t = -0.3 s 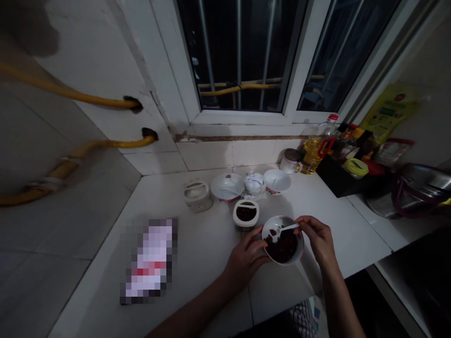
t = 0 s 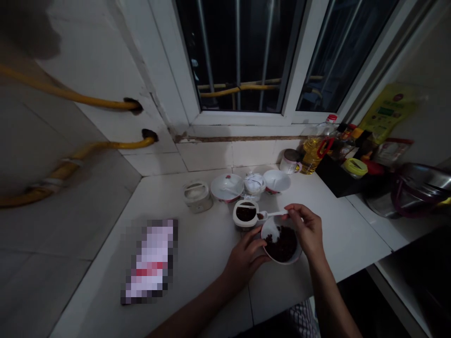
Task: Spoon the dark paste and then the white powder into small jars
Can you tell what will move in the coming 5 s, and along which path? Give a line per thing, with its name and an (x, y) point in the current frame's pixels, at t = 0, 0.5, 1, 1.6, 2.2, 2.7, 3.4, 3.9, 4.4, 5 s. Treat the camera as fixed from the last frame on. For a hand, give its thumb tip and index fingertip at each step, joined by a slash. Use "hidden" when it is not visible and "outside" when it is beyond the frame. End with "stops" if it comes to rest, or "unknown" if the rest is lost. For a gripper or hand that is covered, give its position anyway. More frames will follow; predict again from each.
small white plastic spoon: (272, 214) (272, 215) (279, 240) (285, 232) (258, 212) (291, 222) (282, 237) (285, 230) (259, 213) (281, 230)
right hand: (290, 209)/(285, 210) (292, 221)/(281, 217) (292, 234)/(285, 235) (299, 225)/(296, 227) (274, 216)/(262, 214) (306, 224)/(298, 221) (296, 230)/(291, 232) (299, 223)/(295, 225) (273, 218)/(260, 216) (294, 233)/(285, 232)

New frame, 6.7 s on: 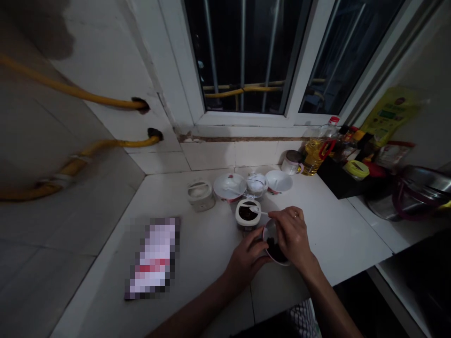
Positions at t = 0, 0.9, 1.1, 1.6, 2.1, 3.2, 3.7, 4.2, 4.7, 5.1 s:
small white plastic spoon: (262, 212) (297, 223) (294, 231) (289, 242) (290, 233) (281, 222) (264, 213) (275, 236) (282, 231) (274, 215)
right hand: (279, 220)/(266, 216) (311, 233)/(299, 226) (315, 243)/(302, 235) (311, 255)/(296, 247) (305, 239)/(299, 236) (296, 222)/(292, 223) (285, 223)/(274, 219) (290, 234)/(282, 235) (298, 230)/(294, 230) (292, 215)/(287, 216)

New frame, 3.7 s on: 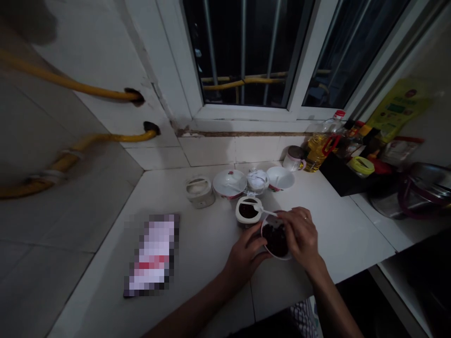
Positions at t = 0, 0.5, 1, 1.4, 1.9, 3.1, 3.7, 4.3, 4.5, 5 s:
small white plastic spoon: (266, 211) (277, 234) (284, 230) (276, 214) (280, 214) (285, 231) (270, 210) (286, 224) (278, 232) (285, 231)
right hand: (288, 222)/(276, 218) (292, 233)/(284, 234) (300, 229)/(296, 229) (295, 214)/(289, 215) (301, 224)/(293, 217) (300, 230)/(296, 229) (291, 215)/(284, 212) (300, 228)/(294, 225) (292, 234)/(285, 233) (303, 229)/(299, 231)

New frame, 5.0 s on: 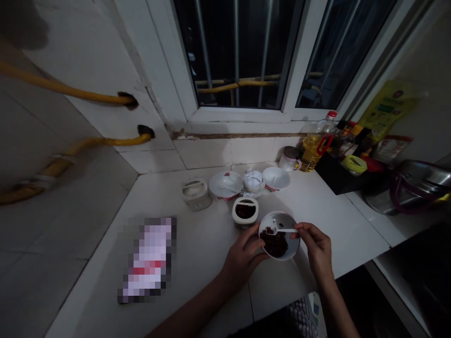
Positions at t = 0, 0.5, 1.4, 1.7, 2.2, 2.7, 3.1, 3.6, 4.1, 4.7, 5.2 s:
small white plastic spoon: (281, 230) (280, 226) (286, 222) (276, 237) (283, 230) (280, 226) (258, 209) (289, 228) (280, 233) (284, 228) (274, 234)
right hand: (299, 227)/(295, 229) (296, 223)/(293, 224) (301, 228)/(294, 224) (291, 237)/(284, 238) (299, 228)/(295, 229) (297, 223)/(293, 225) (274, 217)/(263, 215) (303, 230)/(297, 227) (295, 230)/(291, 233) (299, 227)/(295, 229) (288, 230)/(283, 233)

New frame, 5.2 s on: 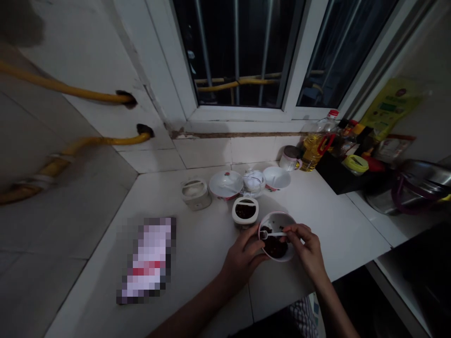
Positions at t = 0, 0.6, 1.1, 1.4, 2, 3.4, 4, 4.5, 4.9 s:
small white plastic spoon: (274, 235) (279, 219) (269, 212) (285, 229) (282, 232) (269, 209) (253, 212) (277, 220) (278, 239)
right hand: (288, 230)/(284, 233) (296, 219)/(292, 220) (289, 221)/(278, 216) (300, 232)/(293, 229) (296, 228)/(292, 230) (288, 211)/(282, 210) (269, 216)/(257, 215) (297, 224)/(289, 219) (293, 236)/(286, 238)

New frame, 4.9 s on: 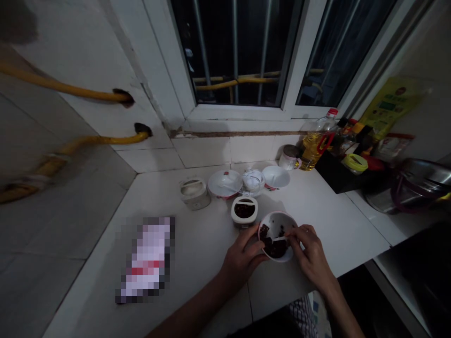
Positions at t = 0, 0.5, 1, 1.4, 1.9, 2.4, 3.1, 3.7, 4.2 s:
small white plastic spoon: (278, 238) (284, 234) (271, 212) (261, 210) (274, 231) (281, 228) (269, 210) (283, 222) (274, 235)
right hand: (292, 235)/(285, 237) (301, 228)/(297, 231) (289, 211)/(284, 213) (281, 219)/(270, 215) (289, 231)/(281, 231) (296, 225)/(292, 226) (288, 211)/(282, 211) (299, 224)/(293, 221) (288, 232)/(283, 235)

